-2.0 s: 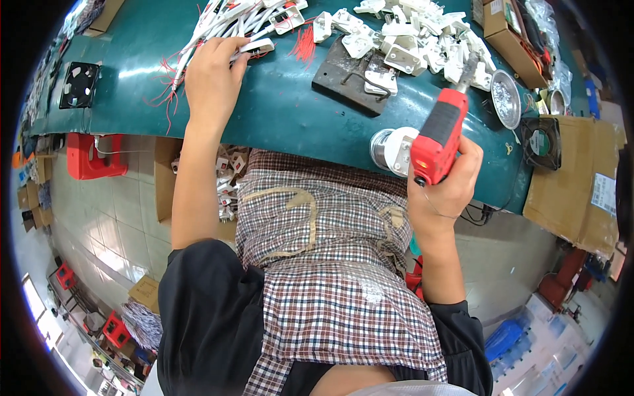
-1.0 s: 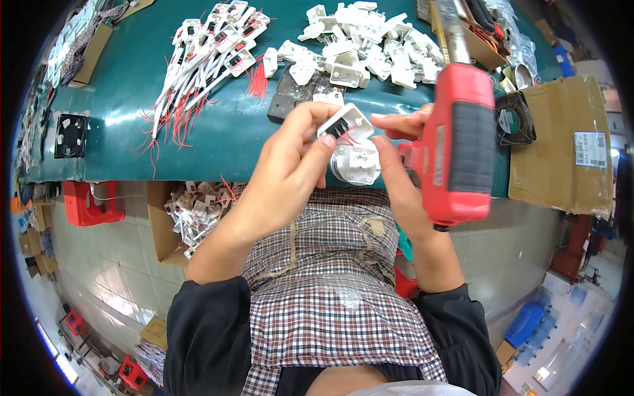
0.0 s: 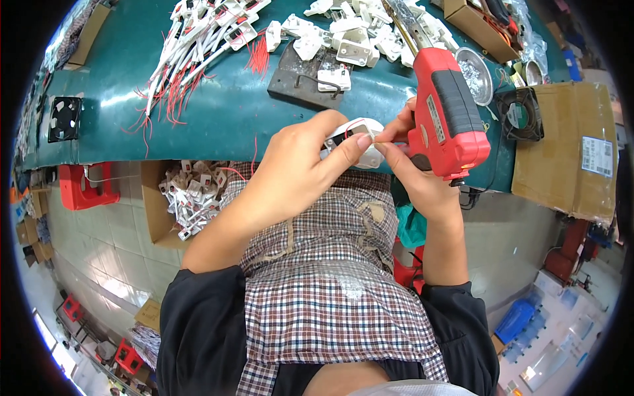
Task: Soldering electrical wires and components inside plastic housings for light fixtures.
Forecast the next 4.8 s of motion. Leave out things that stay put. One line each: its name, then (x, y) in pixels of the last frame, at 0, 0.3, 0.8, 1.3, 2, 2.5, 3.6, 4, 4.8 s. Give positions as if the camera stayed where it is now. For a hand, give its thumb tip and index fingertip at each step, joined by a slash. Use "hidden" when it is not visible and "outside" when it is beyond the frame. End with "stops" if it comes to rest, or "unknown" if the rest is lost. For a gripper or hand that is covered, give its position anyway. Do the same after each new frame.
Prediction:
red soldering gun: (446, 107) (442, 120) (436, 123) (488, 211) (452, 245) (451, 242) (450, 245) (473, 245) (477, 181)
white switch housing with stem and red wires: (351, 136) (339, 135) (335, 151) (344, 142) (347, 138) (348, 137) (347, 135) (346, 135) (355, 140)
left hand: (362, 145)/(348, 137) (357, 155)/(344, 136) (357, 159)/(341, 145) (353, 144)/(341, 133) (355, 142)/(345, 130) (357, 143)/(347, 131) (357, 142)/(346, 131) (356, 142)/(345, 131) (354, 151)/(350, 131)
right hand: (381, 150)/(402, 103) (378, 158)/(402, 117) (382, 159)/(399, 120) (436, 223)/(462, 191) (407, 260)/(414, 246) (407, 255)/(412, 243) (406, 257)/(412, 247) (428, 250)/(434, 245) (359, 189)/(409, 143)

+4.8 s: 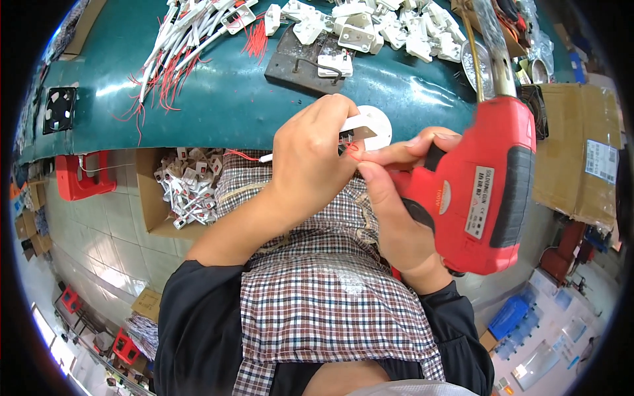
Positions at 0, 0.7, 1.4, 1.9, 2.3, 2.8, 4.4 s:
red soldering gun: (485, 178) (460, 144) (439, 144) (507, 226) (493, 225) (487, 222) (498, 228)
white switch housing with stem and red wires: (357, 128) (337, 115) (346, 118) (347, 121) (348, 125) stops
left hand: (355, 140)/(351, 119) (353, 138)/(360, 132) (360, 141)/(356, 137) (364, 144)/(361, 140) (365, 145)/(364, 140) (367, 146)/(367, 138) (368, 149)/(369, 140)
right hand: (360, 181)/(416, 133) (386, 148)/(415, 123) (375, 155)/(419, 133) (463, 237)/(480, 206) (454, 242)/(463, 224) (456, 234)/(467, 220) (464, 239)/(477, 223)

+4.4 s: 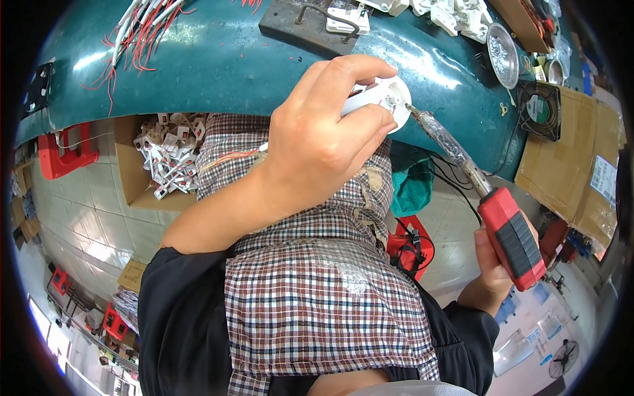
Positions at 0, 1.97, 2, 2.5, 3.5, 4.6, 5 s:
red soldering gun: (508, 230) (510, 96) (519, 101) (427, 72) (448, 47) (422, 39) (495, 107)
white switch housing with stem and red wires: outside outside outside outside hidden (274, 61) (346, 91)
white plastic plug cover: hidden (437, 91) (437, 95) (392, 111) (395, 110) (385, 109) (387, 116)
left hand: (380, 124)/(385, 114) (132, 137)/(116, 112) (133, 127)/(118, 103) (178, 61)/(166, 50) outside (248, 98)/(249, 55) (314, 129)/(332, 66)
right hand: (472, 235)/(488, 221) (446, 94)/(477, 80) (446, 97)/(478, 80) (408, 94)/(440, 60) (413, 85)/(438, 47) (404, 82)/(431, 39) (401, 100)/(439, 57)

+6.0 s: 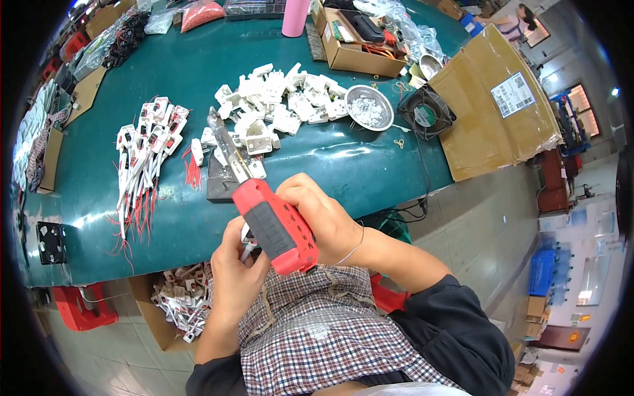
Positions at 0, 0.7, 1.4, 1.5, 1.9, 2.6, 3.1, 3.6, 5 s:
red soldering gun: (270, 220) (268, 224) (368, 180) (398, 192) (415, 244) (405, 250) (411, 252) (408, 252) (421, 250)
white switch housing with stem and red wires: (248, 241) (242, 243) (261, 231) (269, 228) (277, 223) stops
left hand: (270, 245)/(254, 216) (264, 240)/(251, 226) (276, 229)/(261, 224) (281, 227)/(266, 222) (284, 222)/(270, 218) stops
right hand: (276, 240)/(275, 203) (278, 241)/(275, 205) (325, 230)/(338, 188) (354, 231)/(363, 192) (380, 279)/(381, 250) (375, 279)/(375, 264) (379, 280)/(380, 265) (377, 279)/(379, 267) (385, 276)/(386, 265)

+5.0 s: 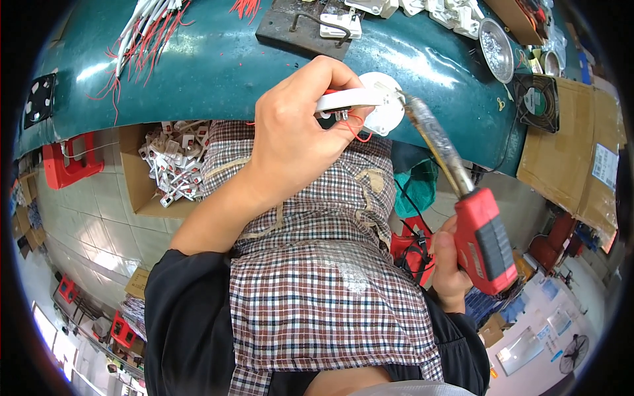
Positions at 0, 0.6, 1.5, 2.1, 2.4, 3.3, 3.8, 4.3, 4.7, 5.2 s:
red soldering gun: (483, 233) (412, 140) (400, 87) (405, 95) (440, 110) (503, 239) (493, 228) (492, 226) (496, 232) (496, 230)
white switch housing with stem and red wires: (348, 101) (335, 103) (329, 75) (332, 71) (341, 82) (342, 87) stops
white plastic plug cover: (382, 119) (382, 119) (375, 98) (379, 99) stops
left hand: (361, 105)/(352, 94) (356, 107)/(340, 92) (319, 91)/(337, 61) (346, 102)/(347, 94) (363, 112)/(357, 103) (368, 112)/(368, 105) (367, 115)/(368, 105) (369, 118)/(372, 107) stops
right hand: (432, 233)/(440, 223) (360, 150)/(399, 122) (372, 118)/(424, 82) (377, 128)/(432, 95) (374, 127)/(425, 103) (456, 245)/(469, 225) (450, 237)/(458, 221) (453, 232)/(464, 222) (457, 234)/(472, 227) (457, 236)/(469, 225)

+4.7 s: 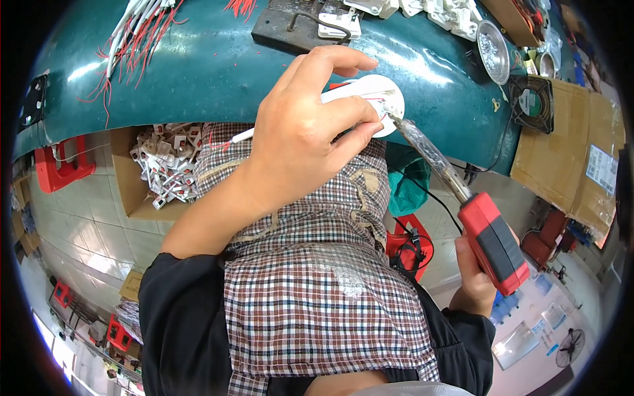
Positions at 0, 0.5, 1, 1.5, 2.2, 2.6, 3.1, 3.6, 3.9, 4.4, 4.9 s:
red soldering gun: (490, 236) (490, 234) (495, 236) (516, 230) (520, 221) (503, 235) (488, 232) (486, 227) (487, 226) (502, 235) (507, 227)
white switch housing with stem and red wires: (343, 92) (343, 94) (342, 93) (342, 93) (350, 80) (348, 88) stops
right hand: (452, 238)/(467, 231) (452, 239)/(464, 228) (454, 242)/(466, 231) (476, 231)/(493, 217) (476, 223)/(490, 208) (461, 235)/(473, 218) (450, 237)/(462, 229) (450, 231)/(461, 225) (452, 229)/(465, 223) (458, 236)/(470, 223) (468, 228)/(481, 210)

